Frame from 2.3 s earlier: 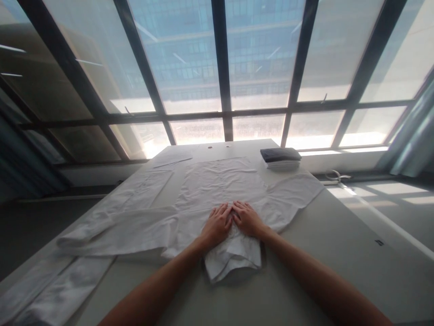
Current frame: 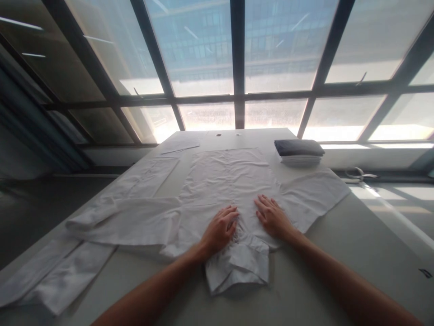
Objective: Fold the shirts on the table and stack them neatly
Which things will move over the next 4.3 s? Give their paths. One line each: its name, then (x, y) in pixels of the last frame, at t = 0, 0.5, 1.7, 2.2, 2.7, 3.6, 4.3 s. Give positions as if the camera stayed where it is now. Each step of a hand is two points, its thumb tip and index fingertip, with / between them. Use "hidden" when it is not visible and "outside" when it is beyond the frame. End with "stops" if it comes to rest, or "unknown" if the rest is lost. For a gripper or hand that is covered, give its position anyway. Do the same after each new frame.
left hand: (235, 223)/(242, 216) (220, 220)/(225, 223) (222, 220)/(228, 222) (227, 222)/(235, 225) (234, 225)/(235, 209) unknown
right hand: (259, 212)/(254, 200) (264, 214)/(257, 201) (262, 210)/(258, 198) (261, 209)/(257, 196) (240, 205)/(238, 193) (236, 210)/(233, 199) (235, 210)/(232, 199)

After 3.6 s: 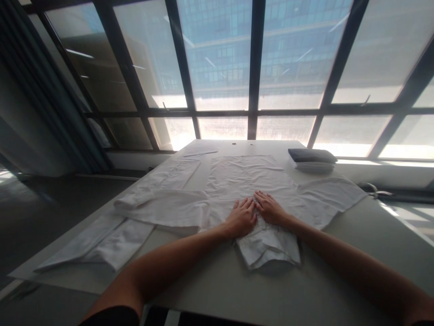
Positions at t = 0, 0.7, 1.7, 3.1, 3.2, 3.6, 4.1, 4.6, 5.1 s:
right hand: (257, 203)/(253, 195) (256, 203)/(252, 195) (260, 197)/(256, 190) (273, 196)/(271, 188) stops

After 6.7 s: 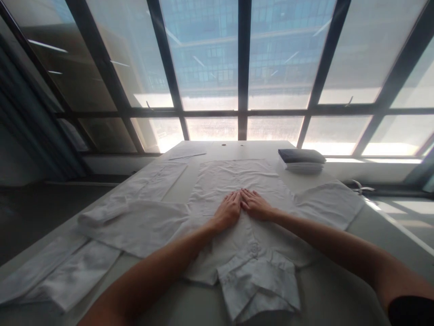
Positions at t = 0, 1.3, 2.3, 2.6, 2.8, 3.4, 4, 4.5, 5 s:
left hand: (238, 204)/(240, 194) (242, 205)/(242, 195) (242, 205)/(243, 195) (242, 206)/(243, 196) (242, 206)/(242, 196) (243, 205)/(243, 194) (207, 185)/(204, 180) (239, 193)/(240, 186) (216, 180)/(212, 176)
right hand: (241, 202)/(238, 191) (251, 187)/(251, 181) (236, 188)/(234, 182) (258, 176)/(259, 172) (267, 173)/(269, 169) (241, 192)/(238, 186) stops

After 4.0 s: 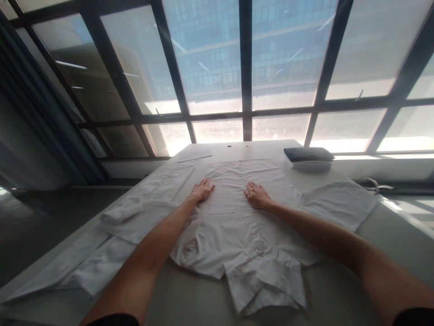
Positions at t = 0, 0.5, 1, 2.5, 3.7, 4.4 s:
left hand: (214, 185)/(211, 180) (246, 193)/(246, 186) (222, 180)/(219, 177) (246, 197)/(245, 188) (246, 197)/(245, 188) (223, 172)/(222, 169)
right hand: (245, 191)/(246, 184) (246, 192)/(246, 184) (246, 192)/(246, 184) (266, 173)/(267, 170) (254, 172)/(256, 167) (245, 181)/(245, 175)

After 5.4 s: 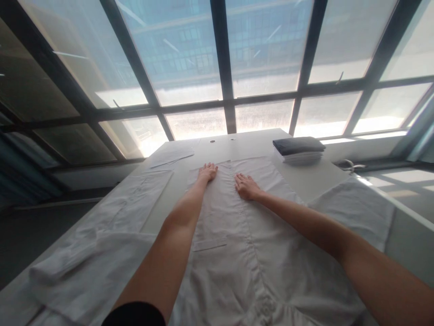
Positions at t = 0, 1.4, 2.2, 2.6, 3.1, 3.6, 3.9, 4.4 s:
left hand: (218, 167)/(216, 164) (230, 189)/(224, 181) (232, 185)/(227, 180) (231, 186)/(228, 180) (232, 185)/(228, 180) (231, 185)/(229, 180) (233, 185)/(230, 180) (234, 185)/(233, 179)
right hand: (236, 184)/(234, 176) (235, 175)/(236, 172) (252, 173)/(253, 168) (266, 170)/(265, 167) (242, 193)/(241, 184) (268, 179)/(267, 172) (304, 177)/(302, 169) unknown

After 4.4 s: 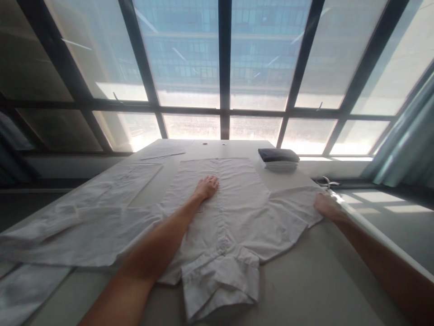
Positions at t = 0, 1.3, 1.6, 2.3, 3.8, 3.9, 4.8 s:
left hand: (218, 183)/(218, 178) (218, 183)/(218, 179) (222, 179)/(224, 173) (253, 205)/(255, 188) (192, 168)/(193, 168) unknown

